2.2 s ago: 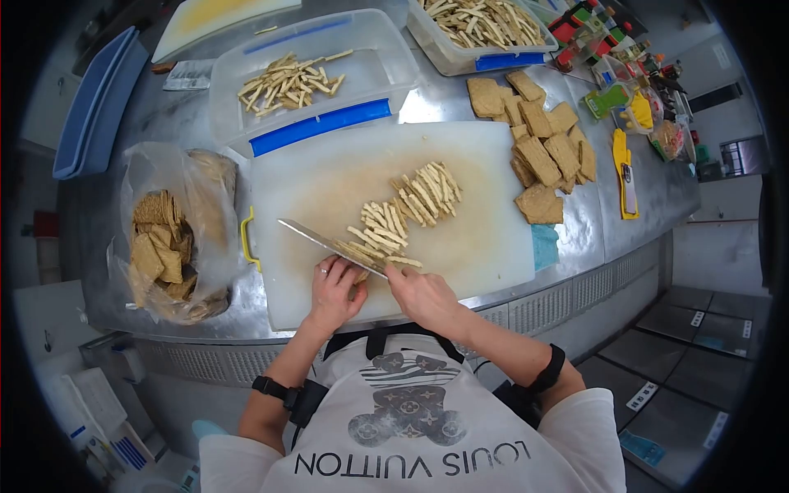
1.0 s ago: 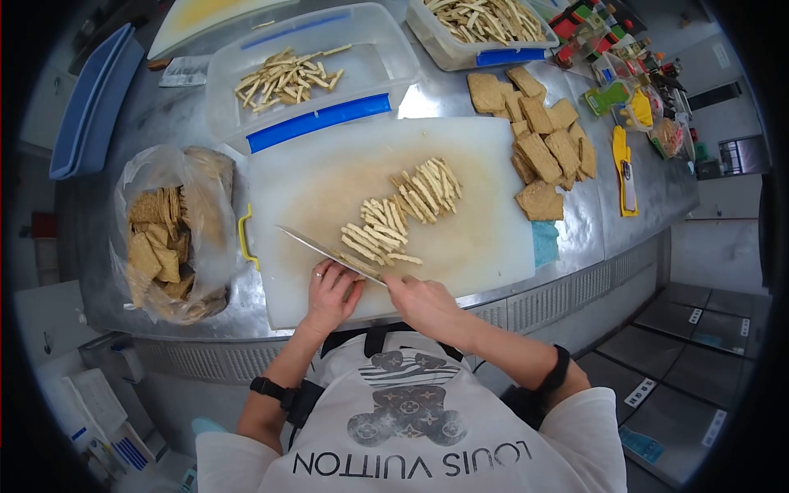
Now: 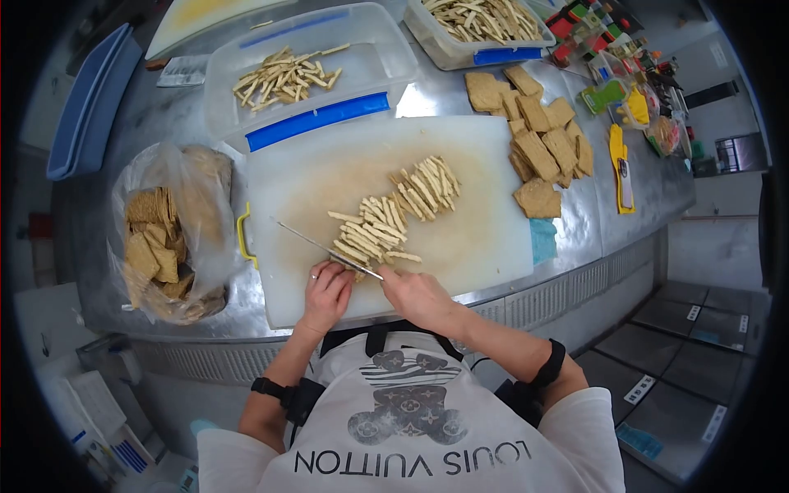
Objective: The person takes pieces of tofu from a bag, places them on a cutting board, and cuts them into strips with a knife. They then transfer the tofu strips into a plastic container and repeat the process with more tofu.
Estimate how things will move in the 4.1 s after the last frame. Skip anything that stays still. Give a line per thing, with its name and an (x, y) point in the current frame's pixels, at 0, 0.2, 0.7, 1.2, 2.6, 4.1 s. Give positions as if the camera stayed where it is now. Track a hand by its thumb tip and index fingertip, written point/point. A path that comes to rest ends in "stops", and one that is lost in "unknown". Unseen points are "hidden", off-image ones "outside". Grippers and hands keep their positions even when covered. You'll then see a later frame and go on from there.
cleaver with wooden handle: (335, 253) (352, 268) (349, 261) (363, 264) (360, 279) (492, 193)
left hand: (347, 282)/(350, 273) (346, 281)/(348, 272) (345, 280)/(348, 272) (343, 280)/(344, 274) (339, 280)/(339, 275) (356, 224)/(329, 185)
right hand: (388, 289)/(388, 277) (404, 301)/(406, 292) (409, 301)/(410, 290) (421, 300)/(420, 289) (423, 310)/(420, 298) (517, 241)/(518, 241)

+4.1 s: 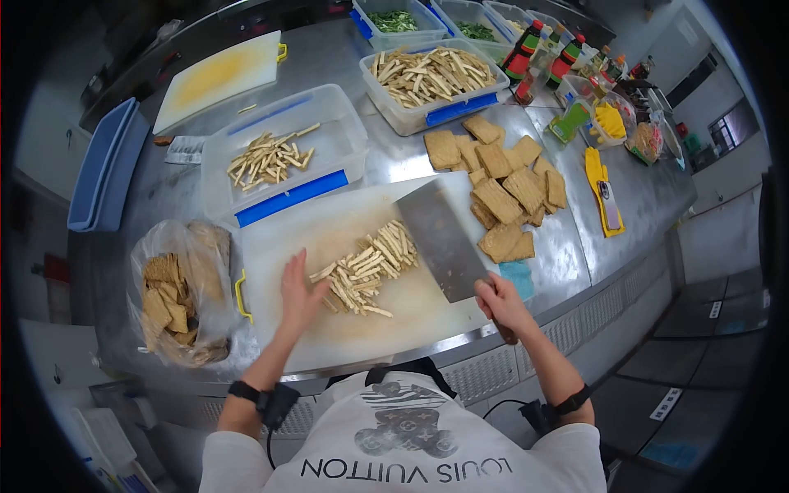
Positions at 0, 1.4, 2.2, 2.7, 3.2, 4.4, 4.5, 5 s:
cleaver with wooden handle: (446, 246) (291, 163) (317, 150) (453, 252) (414, 273) (340, 174) (338, 172) (308, 216)
bunch of tofu strips: (366, 267) (288, 125) (275, 157) (275, 157) (275, 157) (275, 157) (275, 157) hidden
left hand: (331, 285)/(306, 254) (246, 142)/(229, 133) (255, 181)/(250, 165) (353, 241)/(345, 206) (350, 291)/(351, 268) (223, 157)/(219, 147) (225, 193)/(223, 185) (243, 318)/(236, 298)
right hand: (475, 288)/(478, 288) (301, 190)/(305, 190) (340, 210)/(337, 203) (465, 292)/(465, 291) (441, 309)/(439, 309) (362, 234)/(360, 230) (362, 232)/(361, 227) (358, 263)/(347, 238)

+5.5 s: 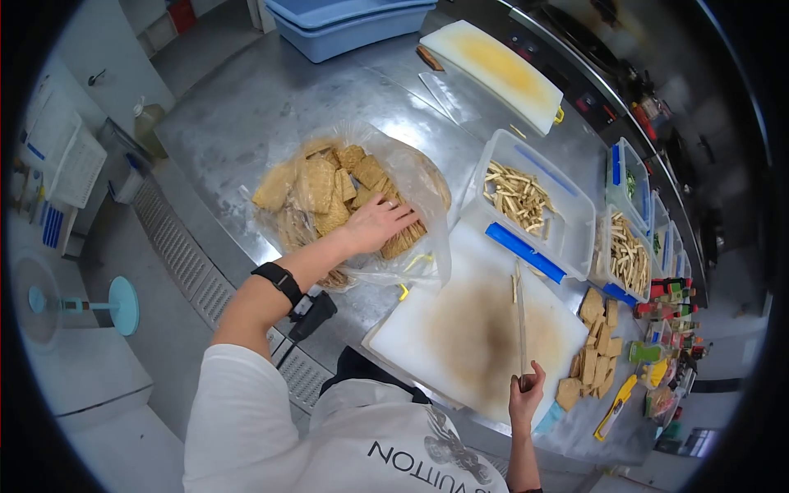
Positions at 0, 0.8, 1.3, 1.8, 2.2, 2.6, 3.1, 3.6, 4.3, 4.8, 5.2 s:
cleaver with wooden handle: (521, 327) (512, 335) (534, 333) (540, 340) (546, 347) (547, 357) (546, 359) (527, 361) (521, 365) (521, 363) (523, 358)
stack of tofu slabs: hidden (377, 214) (472, 343) (470, 337) (507, 353) (502, 364) (501, 365) (488, 363) stops
stack of tofu slabs: hidden hidden (477, 334) (468, 310) (488, 343) (488, 344) (488, 344) (471, 327) (458, 328) stops
left hand: (389, 230)/(416, 217) (371, 237)/(388, 229) (464, 344)/(471, 316) (460, 325)/(464, 301) (492, 360)/(511, 337) (498, 351)/(522, 331) (492, 377)/(513, 352) (466, 353)/(482, 336) (497, 378)/(509, 369) stops
right hand: (515, 379)/(532, 363) (505, 381)/(524, 362) (521, 376)/(527, 366) (527, 377)/(532, 371) (532, 385)/(535, 381) (533, 393)/(538, 389) (532, 397)/(536, 390) (521, 403)/(527, 392) (523, 416)/(530, 399) (525, 414)/(531, 398) (525, 405)/(531, 390)

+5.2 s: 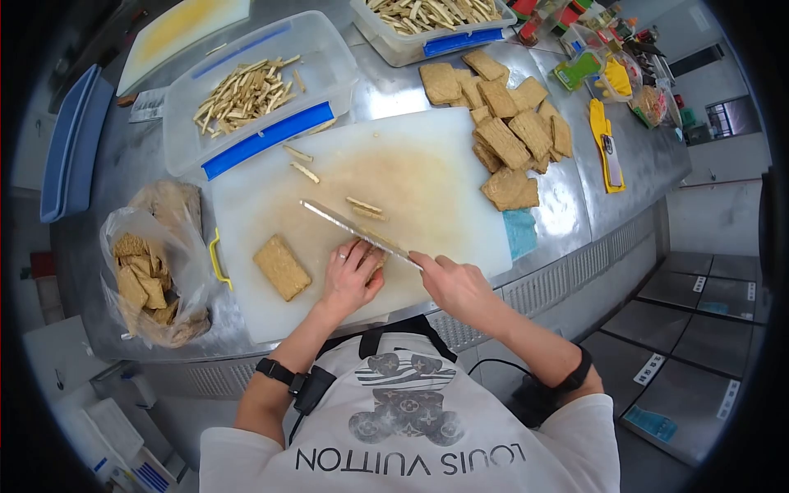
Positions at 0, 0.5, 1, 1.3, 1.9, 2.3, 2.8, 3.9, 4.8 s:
cleaver with wooden handle: (362, 234) (364, 243) (359, 252) (356, 240) (355, 255) (350, 252) (348, 261) (342, 238) (338, 244)
stack of tofu slabs: (366, 253) (365, 258) (360, 261) (362, 259) (356, 265) (357, 266) (353, 270) (352, 255) (352, 257)
left hand: (377, 272)/(379, 253) (373, 276)/(376, 257) (368, 280)/(375, 260) (370, 281)/(374, 260) (368, 283)/(370, 265) (365, 286)/(369, 267) (363, 287)/(367, 270) (362, 275)/(366, 257) (359, 274)/(363, 263)
right hand: (427, 277)/(418, 255) (428, 284)/(418, 264) (428, 293)/(416, 271) (413, 279)/(403, 260) (420, 294)/(415, 277) (414, 289)/(405, 269) (417, 297)/(409, 280) (403, 282)/(396, 265) (396, 285)/(387, 264)

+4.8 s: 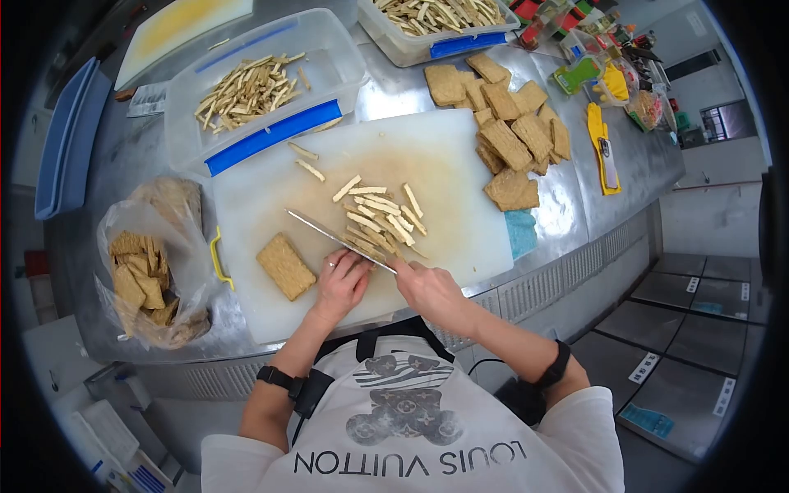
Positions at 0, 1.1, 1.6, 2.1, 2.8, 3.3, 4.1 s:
cleaver with wooden handle: (345, 243) (364, 253) (352, 230) (355, 241) (324, 250) (316, 246) (318, 258)
stack of tofu slabs: (286, 266) (286, 266) (286, 266) (301, 263) (331, 257) (329, 257) (325, 270)
left hand: (364, 274)/(369, 262) (361, 273)/(364, 263) (363, 270)/(365, 262) (314, 288)/(297, 254) (342, 278)/(340, 257) (339, 277)/(340, 257) (337, 287)/(337, 268)
right hand: (403, 284)/(394, 263) (424, 297)/(418, 280) (401, 273)/(398, 259) (405, 281)/(403, 271) (392, 282)/(380, 263) (384, 279)/(373, 258) (381, 288)/(371, 271)

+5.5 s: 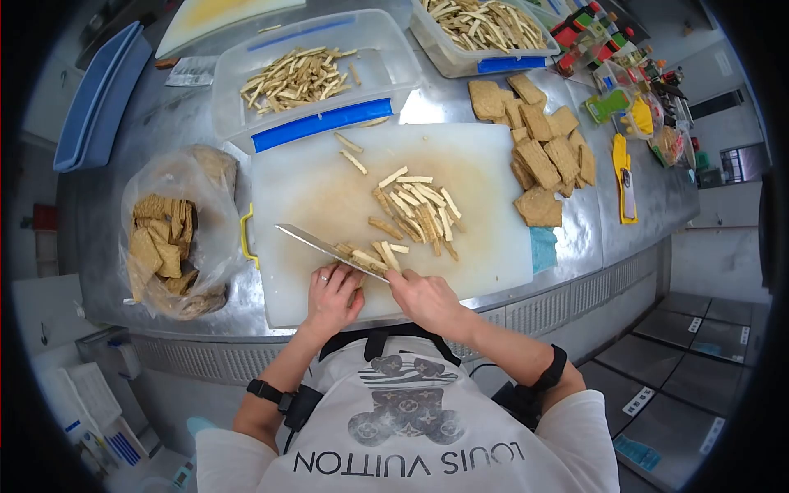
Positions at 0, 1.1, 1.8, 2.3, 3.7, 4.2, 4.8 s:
cleaver with wooden handle: (337, 253) (333, 265) (330, 265) (384, 243) (422, 239) (403, 192) (342, 31)
bunch of tofu strips: (413, 217) (413, 217) (413, 217) (423, 210) (407, 206) (383, 140) (304, 40)
left hand: (356, 290)/(360, 275) (347, 295)/(353, 283) (344, 295)/(348, 286) (368, 274)/(379, 268) (427, 245)/(400, 196) (407, 176)/(381, 121) (306, 74)/(300, 44)
right hand: (399, 292)/(398, 281) (391, 298)/(391, 290) (387, 299)/(388, 289) (448, 275)/(455, 262) (436, 279)/(432, 280) (420, 236)/(417, 238) (364, 78)/(366, 70)

